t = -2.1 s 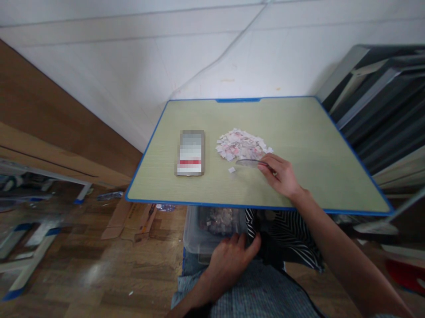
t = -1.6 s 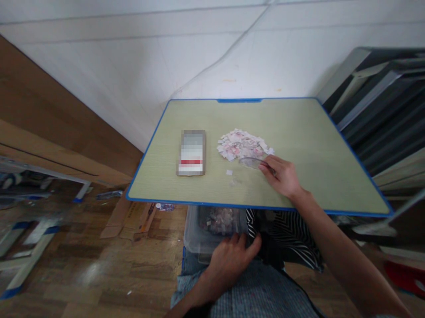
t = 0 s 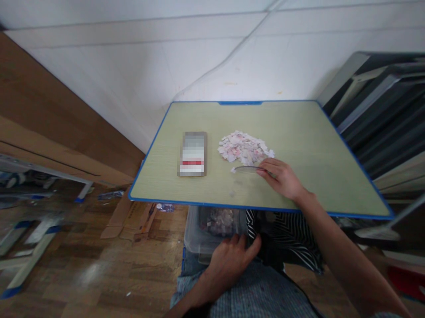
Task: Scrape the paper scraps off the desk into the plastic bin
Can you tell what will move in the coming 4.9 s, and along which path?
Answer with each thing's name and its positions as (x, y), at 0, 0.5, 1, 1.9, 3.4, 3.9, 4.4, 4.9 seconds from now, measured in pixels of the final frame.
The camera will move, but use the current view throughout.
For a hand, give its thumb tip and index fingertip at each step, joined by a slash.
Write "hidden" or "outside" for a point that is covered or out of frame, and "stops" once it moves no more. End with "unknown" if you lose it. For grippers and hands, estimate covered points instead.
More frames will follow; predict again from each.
clear plastic protractor: (247, 170) (291, 192) (296, 203) (225, 195) (263, 166) (268, 162) (262, 171) (265, 167)
small white paper scrap: (233, 170) (274, 205) (280, 214) hidden hidden hidden hidden hidden
right hand: (257, 173)/(257, 176) (304, 195)/(307, 203) (308, 203)/(315, 211) (234, 195)/(239, 201) (271, 168)/(275, 175) (275, 168)/(280, 176) (270, 173)/(278, 182) (273, 171)/(279, 181)

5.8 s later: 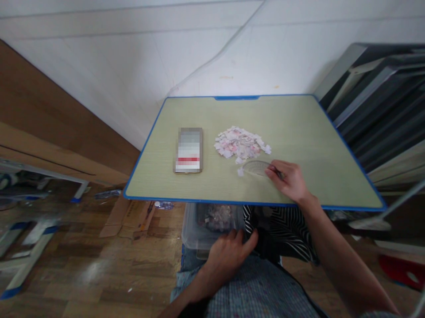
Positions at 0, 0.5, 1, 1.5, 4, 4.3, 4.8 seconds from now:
clear plastic protractor: (257, 167) (258, 167) (260, 167) (269, 167) (289, 190) (264, 169) (237, 187)
small white paper scrap: (240, 172) (242, 171) (243, 169) (252, 168) hidden hidden hidden
right hand: (266, 171)/(274, 179) (266, 170)/(271, 179) (269, 170)/(275, 179) (278, 170)/(287, 180) (301, 190)/(305, 195) (272, 174)/(278, 185) (249, 188)/(254, 195)

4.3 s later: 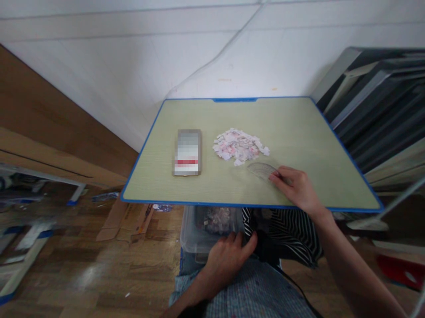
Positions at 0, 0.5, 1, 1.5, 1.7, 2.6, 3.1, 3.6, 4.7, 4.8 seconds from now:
clear plastic protractor: (262, 170) (236, 189) (238, 198) (276, 149) (274, 154) (258, 166) (225, 196) (223, 202) (258, 165) (259, 165)
right hand: (270, 176)/(277, 186) (248, 190)/(253, 196) (250, 201)/(254, 206) (284, 159)/(281, 165) (282, 160)/(280, 163) (268, 171)/(269, 178) (236, 196)/(240, 203) (236, 202)/(237, 206) (268, 169)/(273, 177) (268, 168)/(273, 177)

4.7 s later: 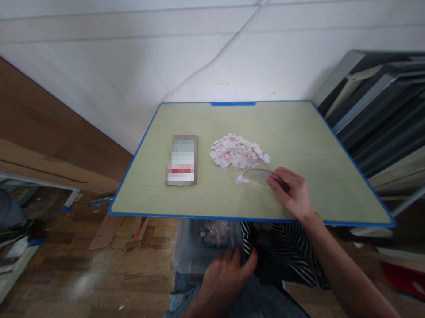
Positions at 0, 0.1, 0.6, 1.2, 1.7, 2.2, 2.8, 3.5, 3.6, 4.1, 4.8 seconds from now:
clear plastic protractor: (258, 175) (259, 174) (257, 178) (239, 173) (232, 182) (227, 200) (224, 209) (225, 215) (224, 208) (267, 194) (289, 182)
small white paper scrap: (241, 179) (241, 180) (241, 191) (241, 191) (241, 191) (241, 191) (241, 191) (241, 191) (241, 191) (250, 197) hidden
right hand: (269, 180)/(274, 189) (269, 179)/(275, 188) (266, 180)/(273, 189) (249, 178)/(249, 184) (242, 187)/(241, 189) (239, 201)/(239, 204) (235, 211)/(235, 213) (235, 215)/(234, 215) (237, 209)/(236, 211) (281, 197)/(282, 203) (301, 186)/(303, 191)

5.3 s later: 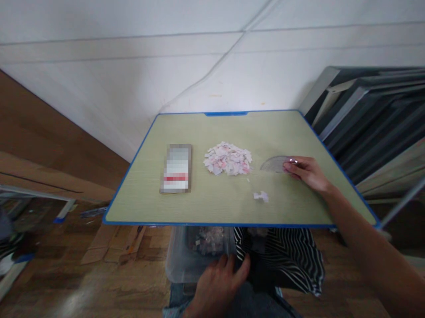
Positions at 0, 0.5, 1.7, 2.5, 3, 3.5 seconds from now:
clear plastic protractor: (275, 164) (269, 182) hidden hidden (266, 186) (262, 181)
small clump of paper scraps: (262, 196) (254, 191) (268, 208) stops
right hand: (282, 165)/(284, 171) (277, 183)/(286, 188) unknown

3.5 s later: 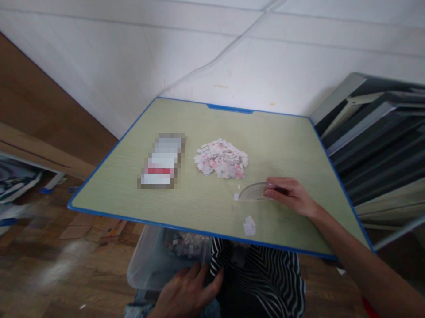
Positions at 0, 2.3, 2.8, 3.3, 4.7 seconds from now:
clear plastic protractor: (254, 191) (262, 197) (265, 201) (268, 207) (255, 210)

